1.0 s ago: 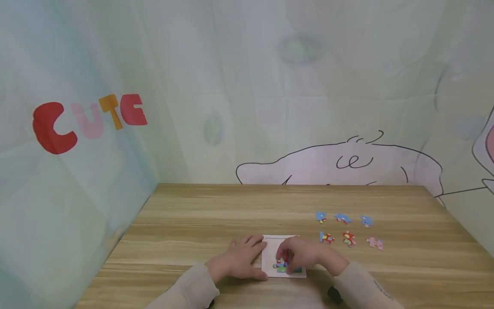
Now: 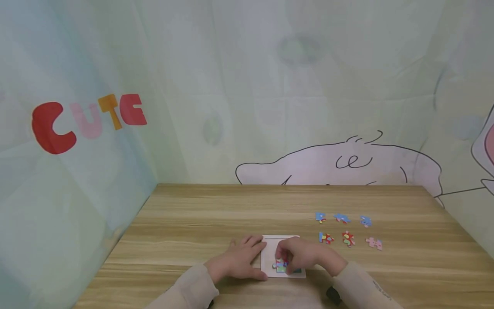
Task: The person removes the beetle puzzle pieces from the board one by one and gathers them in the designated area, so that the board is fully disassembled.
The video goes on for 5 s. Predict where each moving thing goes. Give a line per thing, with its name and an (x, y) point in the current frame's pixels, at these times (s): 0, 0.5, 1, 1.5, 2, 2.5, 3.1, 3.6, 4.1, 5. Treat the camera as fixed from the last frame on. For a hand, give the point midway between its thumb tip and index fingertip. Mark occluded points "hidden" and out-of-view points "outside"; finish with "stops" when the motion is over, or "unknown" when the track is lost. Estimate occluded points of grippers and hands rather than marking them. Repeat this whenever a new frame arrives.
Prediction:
green multicolored edge puzzle piece: (280, 267) (280, 266) (280, 267) (281, 267) (281, 266) (281, 266) (280, 267) (281, 266) (282, 263) (330, 253)
right hand: (273, 264) (274, 264) (273, 263) (274, 263) (275, 262) (275, 260) (273, 260) (274, 260) (275, 257) (322, 244)

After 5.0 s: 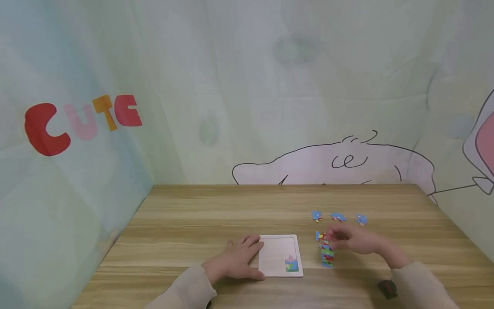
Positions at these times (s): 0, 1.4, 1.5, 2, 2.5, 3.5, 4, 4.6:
green multicolored edge puzzle piece: (326, 251) (354, 260) stops
right hand: (318, 243) (344, 255) (344, 255) (343, 255) (343, 256) (325, 241) (307, 242) (289, 250)

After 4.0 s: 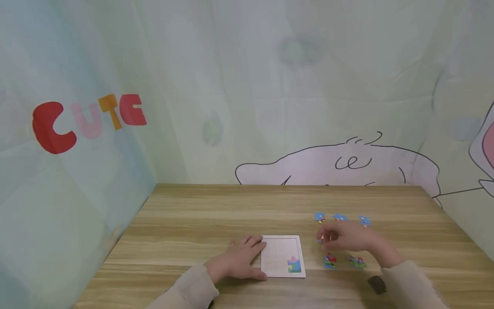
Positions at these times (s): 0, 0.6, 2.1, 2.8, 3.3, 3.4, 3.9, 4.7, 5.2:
blue-green corner puzzle piece with pink tab: (294, 265) (294, 265) (293, 266) (293, 266) (293, 264) (293, 264) (294, 265) (296, 264) (306, 260)
right hand: (309, 243) (291, 250) (284, 263) (283, 264) (283, 263) (283, 263) (283, 260) (284, 259) (295, 252)

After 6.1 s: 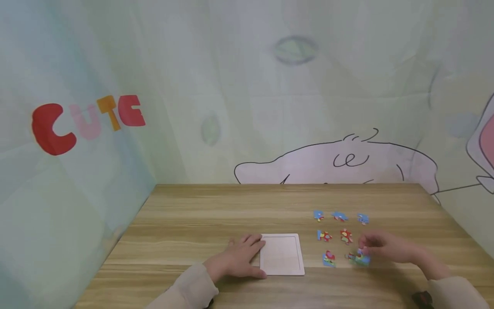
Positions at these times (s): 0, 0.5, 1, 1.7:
blue-green corner puzzle piece with pink tab: (363, 258) (381, 261) (385, 264) hidden
right hand: (350, 248) (368, 253) (371, 255) unknown

